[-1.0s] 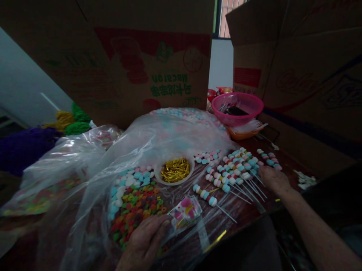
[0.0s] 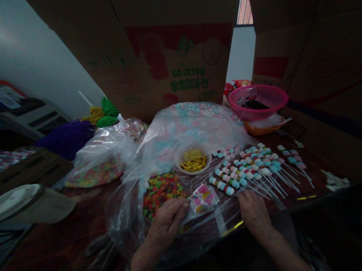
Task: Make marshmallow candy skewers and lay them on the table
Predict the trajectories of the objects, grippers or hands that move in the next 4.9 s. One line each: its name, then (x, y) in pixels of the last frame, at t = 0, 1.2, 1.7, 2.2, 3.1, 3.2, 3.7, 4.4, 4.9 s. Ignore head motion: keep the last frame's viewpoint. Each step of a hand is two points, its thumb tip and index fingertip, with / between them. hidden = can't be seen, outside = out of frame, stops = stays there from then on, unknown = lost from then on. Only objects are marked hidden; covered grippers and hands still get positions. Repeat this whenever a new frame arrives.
marshmallow skewer with blue ends: (222, 186) (220, 222) (211, 222) (203, 227) (179, 243) (173, 267) (165, 257) (156, 242) (167, 242)
printed clear candy wrapper: (202, 199) (211, 225) (204, 225) (205, 225) (183, 238) (176, 266) (169, 256) (158, 243) (170, 242)
left hand: (185, 208)/(190, 205) (223, 246)/(215, 226) (208, 258)/(202, 222) (213, 240)/(212, 224) (194, 233)/(196, 240) (195, 240)/(197, 248) (190, 248)/(192, 251) (169, 215)/(172, 223) (180, 209)/(183, 214)
right hand: (244, 202)/(239, 203) (248, 218)/(241, 225) (239, 217)/(233, 224) (224, 217)/(223, 225) (194, 224)/(197, 233) (193, 225)/(197, 237) (200, 252)/(203, 261) (190, 166)/(193, 166) (181, 210)/(190, 220)

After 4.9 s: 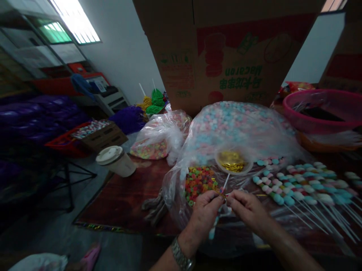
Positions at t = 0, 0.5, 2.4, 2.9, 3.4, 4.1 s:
marshmallow skewer with blue ends: (215, 221) (216, 235) (216, 192) (285, 220) hidden hidden
printed clear candy wrapper: (214, 223) (215, 238) (216, 192) (285, 222) hidden hidden
printed clear candy wrapper: hidden hidden hidden (228, 207) (237, 202) (243, 203)
gold twist tie: (225, 196) (222, 209) hidden hidden hidden hidden
left hand: (225, 198)/(225, 204) (224, 214)/(227, 223) unknown
right hand: (227, 199)/(233, 211) (221, 215)/(225, 219) (215, 205)/(217, 212) (284, 230)/(277, 227) unknown

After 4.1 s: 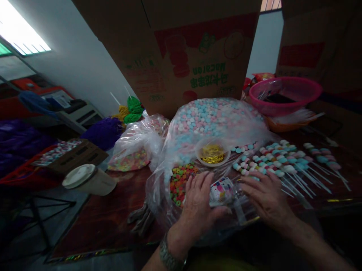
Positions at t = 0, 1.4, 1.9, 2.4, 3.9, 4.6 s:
pink and blue marshmallow skewer: (330, 158) (330, 158) (315, 155) (299, 152) (237, 216) (226, 216)
printed clear candy wrapper: (222, 192) (229, 188) (222, 189) (224, 190) (233, 217) (229, 216)
left hand: (228, 212)/(217, 180) (218, 192)/(223, 192) (207, 198)/(210, 193) (209, 191)/(215, 192) (254, 241)/(244, 229) (238, 228)/(233, 226)

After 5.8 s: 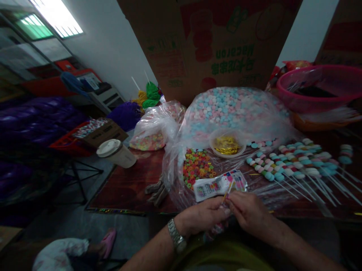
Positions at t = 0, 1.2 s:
pink and blue marshmallow skewer: (218, 224) (197, 191)
printed clear candy wrapper: (218, 224) (196, 193)
left hand: (234, 212)/(233, 216) (203, 185)/(205, 192)
right hand: (227, 201)/(229, 211) (221, 148)/(223, 145)

